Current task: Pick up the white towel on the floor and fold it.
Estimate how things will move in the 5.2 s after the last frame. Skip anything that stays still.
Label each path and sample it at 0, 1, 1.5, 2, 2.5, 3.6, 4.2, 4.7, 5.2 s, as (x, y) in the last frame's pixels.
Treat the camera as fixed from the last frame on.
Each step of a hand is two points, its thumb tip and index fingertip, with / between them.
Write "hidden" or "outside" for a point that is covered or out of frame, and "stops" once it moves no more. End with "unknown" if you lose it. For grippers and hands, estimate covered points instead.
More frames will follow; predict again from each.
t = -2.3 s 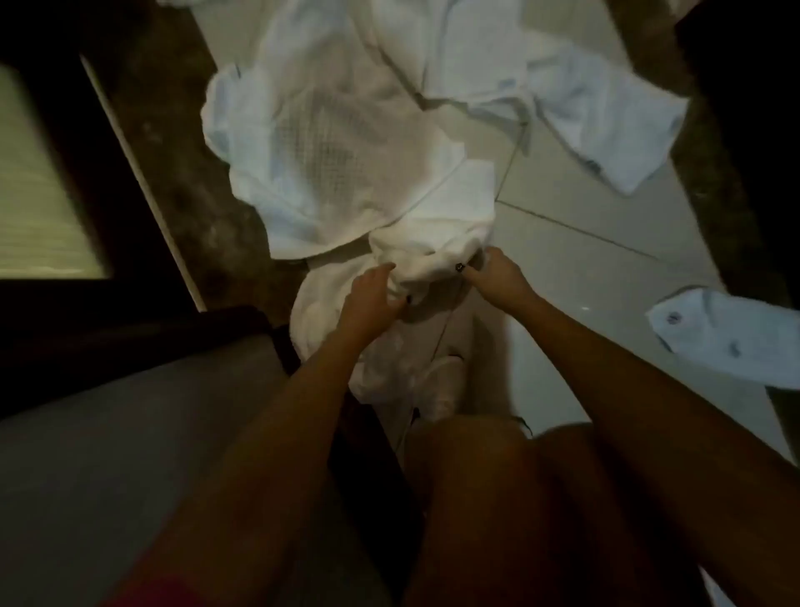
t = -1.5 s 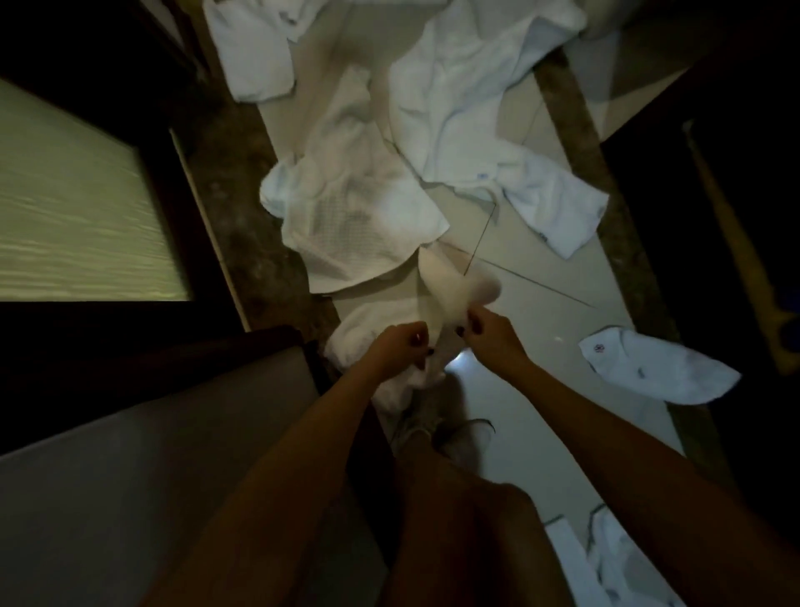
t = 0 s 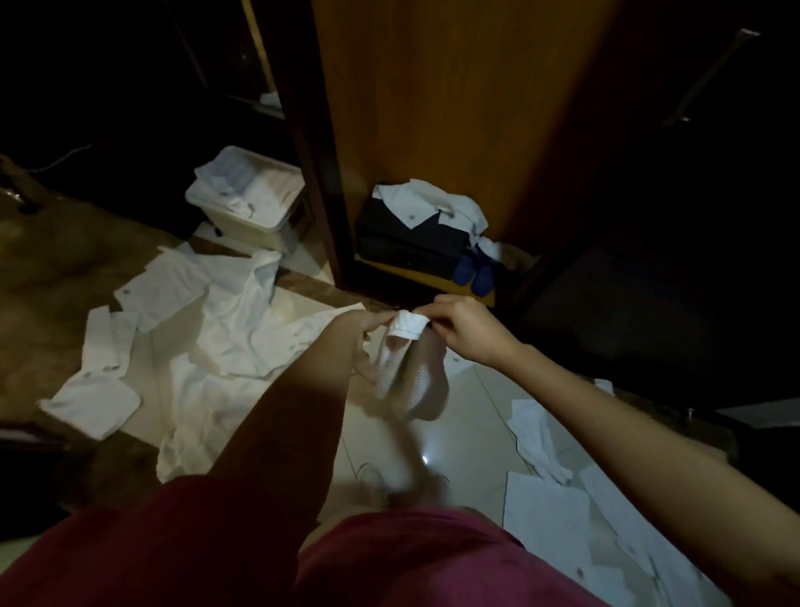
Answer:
white textured towel: (410, 369) (570, 303) (603, 281) (592, 336) (626, 337) (574, 263) (626, 262) (637, 282) (669, 285)
left hand: (395, 318)/(382, 336) (636, 216)/(628, 221) (689, 161)/(674, 172) (642, 177)/(637, 242) (737, 248)/(755, 229) (599, 76)/(603, 80) (653, 134)/(670, 130) (676, 167)/(694, 158) (754, 146)/(716, 148)
right hand: (435, 322)/(409, 312) (656, 259)/(660, 234) (660, 205)/(655, 215) (655, 282)/(645, 267) (696, 275)/(730, 210) (653, 283)/(620, 261) (637, 171)/(666, 208) (704, 176)/(689, 191) (743, 221)/(748, 237)

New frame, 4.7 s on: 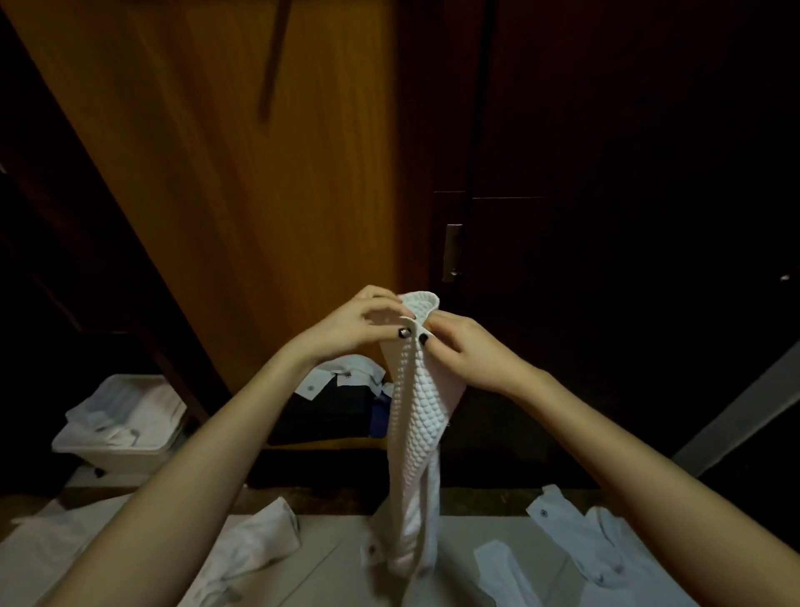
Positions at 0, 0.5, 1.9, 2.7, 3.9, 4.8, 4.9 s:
white textured towel: (418, 426) (431, 425) (486, 445) (499, 414) (477, 416) (457, 369) (466, 356)
left hand: (406, 332)/(414, 323) (434, 313)/(411, 320) (507, 319)/(500, 328) (463, 331)/(465, 322) (486, 313)/(477, 300) (447, 222)/(412, 147) (465, 206)/(417, 107)
right hand: (422, 336)/(423, 345) (453, 361)/(469, 368) (526, 323)/(522, 326) (544, 309)/(537, 310) (524, 306)/(518, 305) (492, 180)/(493, 192) (506, 149)/(509, 155)

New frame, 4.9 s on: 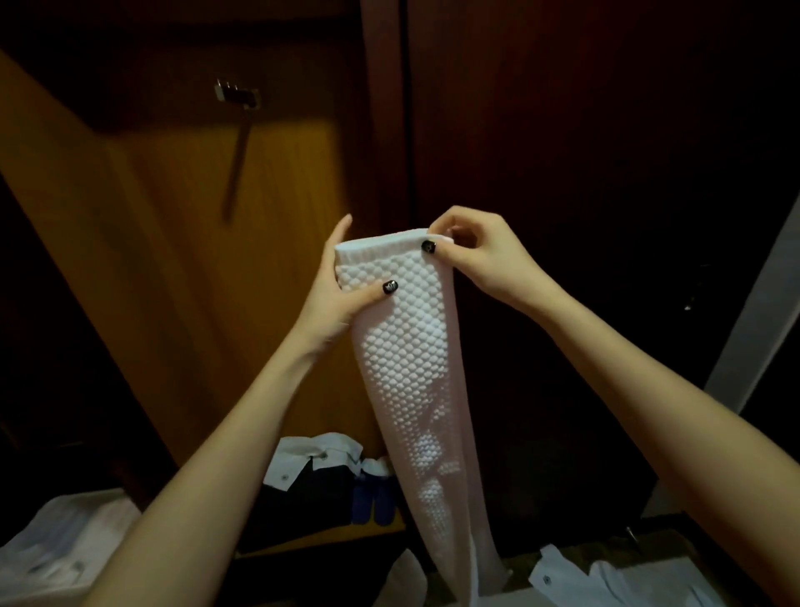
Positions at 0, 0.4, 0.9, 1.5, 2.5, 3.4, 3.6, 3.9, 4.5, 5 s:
white textured towel: (419, 407) (435, 364) (424, 331) (414, 295) (374, 309) (372, 322) (378, 335) (397, 372) (367, 303) (366, 293)
left hand: (398, 286)/(355, 217) (422, 231)/(382, 171) (425, 174)/(387, 105) (394, 126)/(341, 60) (337, 131)/(279, 63) (321, 163)/(276, 121) (318, 213)/(335, 218) (356, 273)/(360, 262) (316, 178)/(313, 167) (306, 144)/(302, 131)
right hand: (425, 241)/(427, 245) (469, 185)/(480, 164) (445, 286)/(464, 276) (449, 274)/(447, 272) (391, 304)/(402, 310) (380, 313)/(374, 311) (378, 299)/(375, 289) (391, 263)/(380, 272) (411, 319)/(417, 302) (386, 297)/(387, 295)

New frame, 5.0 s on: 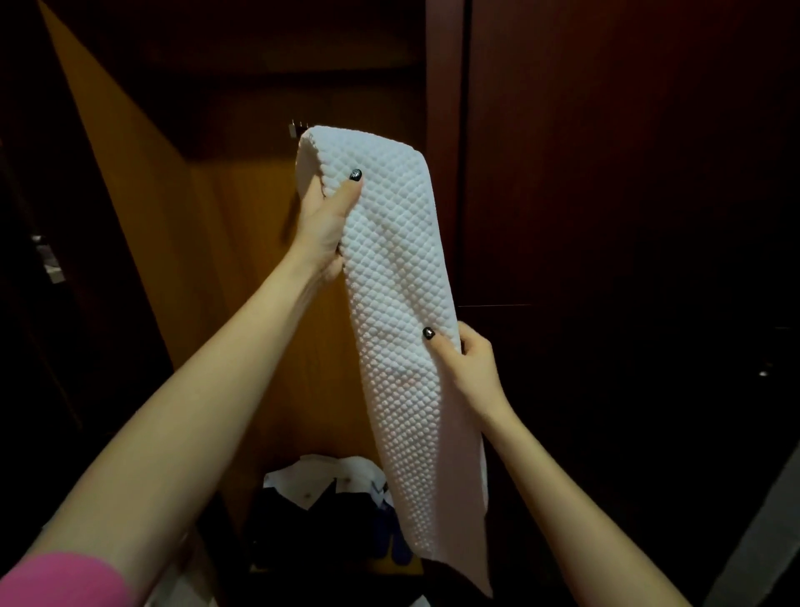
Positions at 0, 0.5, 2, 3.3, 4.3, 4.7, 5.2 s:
white textured towel: (406, 325) (386, 329) (300, 100) (305, 175) (318, 179) stops
left hand: (364, 182)/(362, 170) (320, 181)/(308, 162) (218, 86)/(193, 109) (299, 135)/(299, 116) (298, 196)/(289, 187) (307, 206)/(299, 203) (327, 230)/(327, 235)
right hand: (425, 331)/(427, 329) (409, 311)/(409, 304) (316, 82)/(322, 96) (318, 151)/(323, 133) (342, 208)/(347, 216) (334, 193)/(334, 192) (338, 241)/(339, 228)

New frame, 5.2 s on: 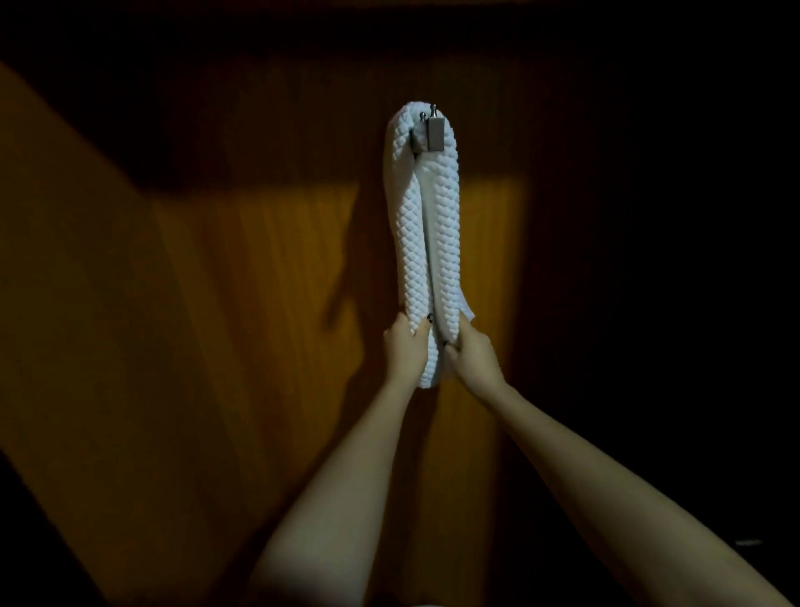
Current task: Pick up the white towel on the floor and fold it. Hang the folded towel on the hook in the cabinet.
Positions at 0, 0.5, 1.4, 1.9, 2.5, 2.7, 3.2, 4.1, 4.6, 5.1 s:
white textured towel: (428, 238) (432, 299) stops
left hand: (425, 318)/(419, 322) (429, 428)/(401, 388) unknown
right hand: (445, 337)/(441, 311) (478, 440)/(478, 380) unknown

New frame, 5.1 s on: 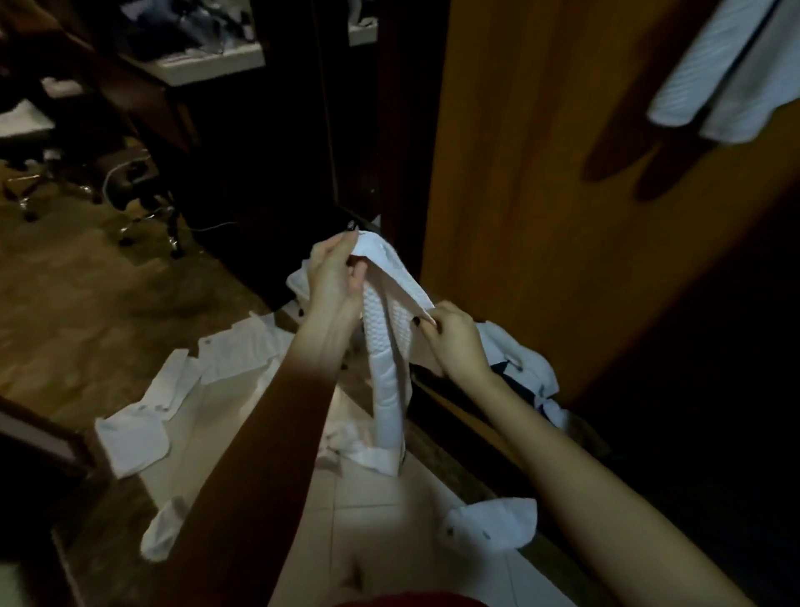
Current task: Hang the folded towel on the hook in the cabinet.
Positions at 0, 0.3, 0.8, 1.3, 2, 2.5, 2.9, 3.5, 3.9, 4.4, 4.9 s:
white textured towel: (390, 344) (423, 325) (413, 360) (481, 405) (537, 444) (483, 375) (515, 355) (524, 342) (525, 365) (491, 350) (450, 307)
left hand: (355, 240)/(351, 234) (375, 224)/(374, 219) (418, 239)/(416, 242) (536, 317)/(520, 310) (629, 345)/(599, 341) (558, 299)/(557, 275) (513, 274)/(500, 271) (585, 270)/(577, 277) (559, 297)/(546, 289) (575, 253)/(567, 251) (536, 224)/(515, 194)
right hand: (422, 319)/(424, 328) (473, 298)/(474, 303) (498, 300)/(501, 303) (537, 313)/(543, 319) (671, 389)/(675, 394) (643, 298)/(648, 305) (640, 268)/(645, 262) (666, 283)/(658, 281) (654, 277)/(640, 276) (654, 287)/(649, 284) (606, 224)/(597, 224)

